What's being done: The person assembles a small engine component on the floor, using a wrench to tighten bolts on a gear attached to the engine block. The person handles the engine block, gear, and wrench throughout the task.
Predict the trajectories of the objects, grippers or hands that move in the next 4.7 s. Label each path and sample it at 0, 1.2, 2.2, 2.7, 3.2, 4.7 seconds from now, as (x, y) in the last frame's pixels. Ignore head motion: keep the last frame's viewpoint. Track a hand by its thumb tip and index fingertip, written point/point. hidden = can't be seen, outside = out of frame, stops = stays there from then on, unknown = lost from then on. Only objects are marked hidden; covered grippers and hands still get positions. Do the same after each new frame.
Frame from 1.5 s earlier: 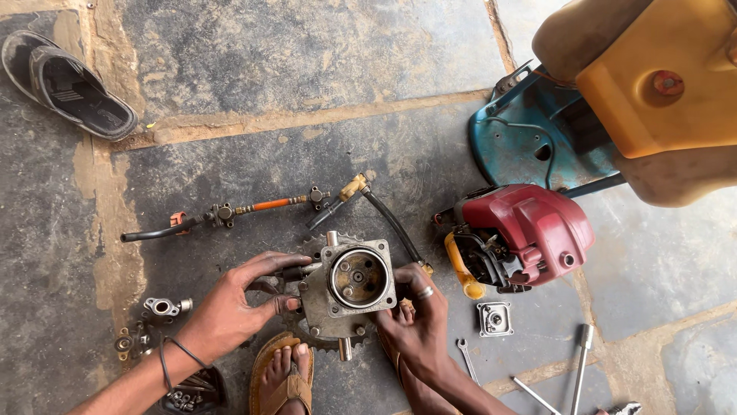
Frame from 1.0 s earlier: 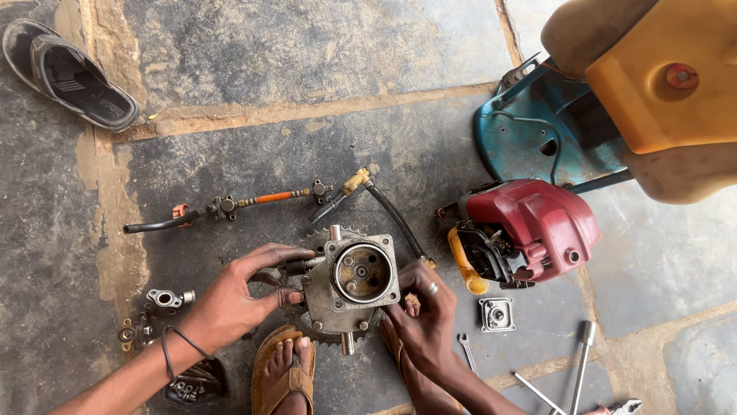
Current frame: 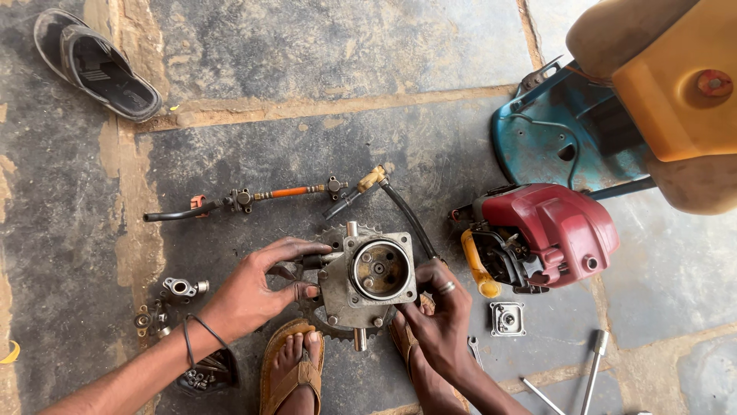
left hand: (315, 295)/(329, 252) (314, 294)/(331, 252) (314, 293)/(331, 252) (319, 297)/(330, 252) (317, 295)/(330, 250) (323, 310)/(330, 230)
right hand: (396, 295)/(407, 283) (404, 295)/(407, 287) (400, 300)/(409, 280) (378, 300)/(356, 280) (386, 302)/(363, 283) (414, 266)/(408, 250)

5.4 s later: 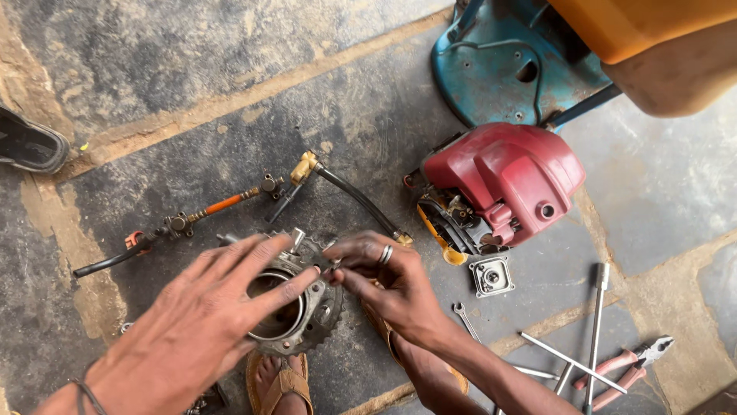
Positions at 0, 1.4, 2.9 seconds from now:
left hand: (247, 343)/(309, 266) (268, 338)/(322, 268) (247, 302)/(277, 274)
right hand: (340, 276)/(327, 258) (321, 293)/(316, 270) (326, 288)/(314, 270)

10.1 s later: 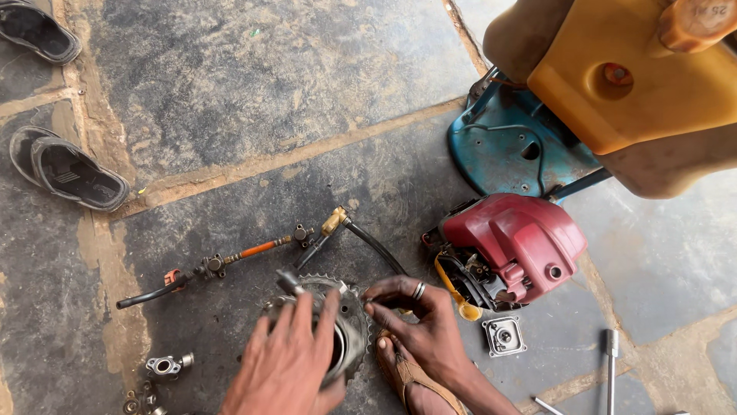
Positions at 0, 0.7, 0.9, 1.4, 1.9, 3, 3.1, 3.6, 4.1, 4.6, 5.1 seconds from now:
gray metal engine block: (322, 337) (316, 322) (318, 321) (319, 322) (319, 325) (319, 323) (316, 322) (314, 327) (330, 330) stops
left hand: (328, 386)/(320, 294) (330, 368)/(327, 298) (311, 378)/(330, 295) (309, 393)/(331, 298) (315, 405)/(331, 296) (315, 381)/(330, 293) (308, 382)/(325, 294) outside/(329, 296) (325, 387)/(344, 297) (312, 377)/(340, 300) (317, 387)/(336, 305)
right hand: (370, 311)/(370, 296) (363, 323)/(358, 305) (359, 314)/(355, 296) (361, 313)/(353, 299) (357, 323)/(350, 300) (352, 322)/(342, 298) (352, 321)/(341, 297) (351, 323)/(341, 303) (364, 323)/(356, 305) (368, 330)/(357, 306) (357, 326)/(351, 306)

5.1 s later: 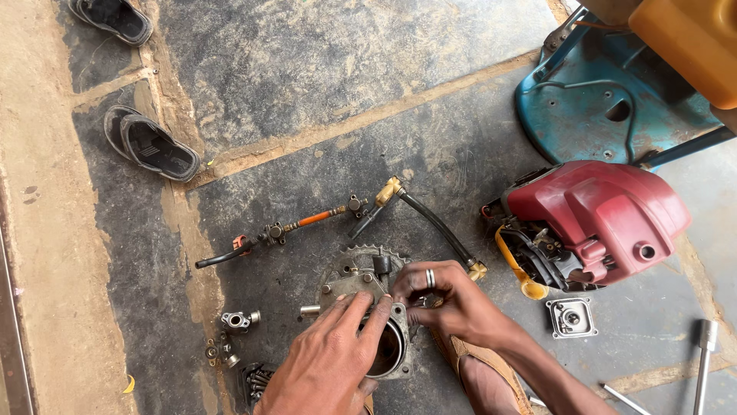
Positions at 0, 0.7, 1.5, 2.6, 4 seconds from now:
gray metal engine block: (367, 322) (368, 322) (366, 321) (364, 322) (368, 303)
left hand: (360, 377)/(378, 297) (363, 384)/(381, 297) (369, 383)/(379, 296) (355, 378)/(379, 297) (392, 319)/(396, 295)
right hand: (399, 321)/(393, 300) (404, 324)/(392, 301) (404, 322)/(393, 301) (405, 324)/(395, 305) (421, 316)/(416, 281)

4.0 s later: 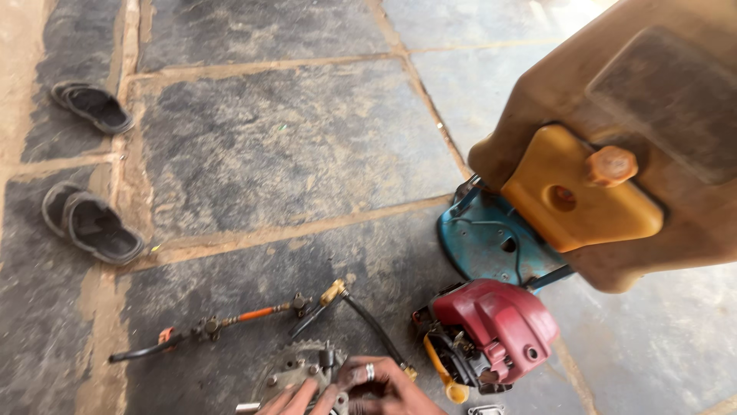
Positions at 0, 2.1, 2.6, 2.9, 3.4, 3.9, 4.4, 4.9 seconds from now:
gray metal engine block: (304, 392) hidden hidden (321, 353) (293, 387) (301, 410) (330, 393) (343, 387)
small silver wrench: hidden outside outside outside outside outside outside (411, 399)
right hand: (357, 403)/(355, 367) (367, 406)/(360, 384) outside/(377, 391) (351, 406)/(344, 387) (344, 404)/(347, 390) outside outside (418, 408)/(409, 396)

